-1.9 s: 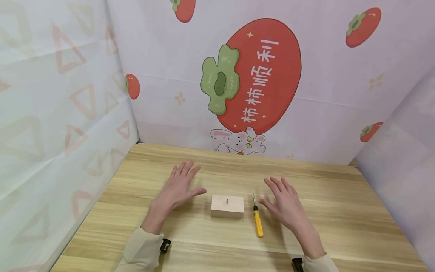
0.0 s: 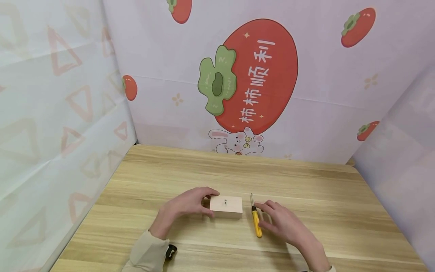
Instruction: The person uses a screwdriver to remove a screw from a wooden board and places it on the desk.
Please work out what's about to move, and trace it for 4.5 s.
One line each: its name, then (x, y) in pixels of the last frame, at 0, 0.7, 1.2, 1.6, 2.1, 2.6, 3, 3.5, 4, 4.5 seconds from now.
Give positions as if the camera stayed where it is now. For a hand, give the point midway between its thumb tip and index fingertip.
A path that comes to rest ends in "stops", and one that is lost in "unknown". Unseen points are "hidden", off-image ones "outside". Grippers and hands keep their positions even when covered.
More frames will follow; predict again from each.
yellow-handled screwdriver: (256, 217) (256, 217) (256, 217) (256, 216) (255, 211) (255, 206) (255, 200) (252, 196) (241, 189) (231, 187)
right hand: (257, 217) (255, 222) (254, 227) (255, 230) (255, 227) (256, 217) (256, 205) (253, 193) (243, 186) (233, 184)

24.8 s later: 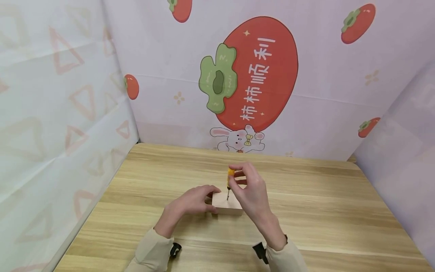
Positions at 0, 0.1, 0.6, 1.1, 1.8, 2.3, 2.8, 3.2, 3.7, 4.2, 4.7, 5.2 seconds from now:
yellow-handled screwdriver: (230, 182) (229, 182) (229, 182) (231, 182) (231, 182) (237, 183) (235, 182) (231, 182) (231, 182) (236, 182) (246, 181) (256, 183)
left hand: (219, 203) (219, 203) (218, 204) (219, 203) (218, 204) (218, 203) (218, 203) (218, 203) (218, 203) (218, 204) (224, 196) (230, 198)
right hand: (229, 174) (228, 175) (229, 175) (230, 175) (231, 175) (230, 174) (230, 170) (229, 171) (228, 172) (237, 176) (247, 178) (256, 181)

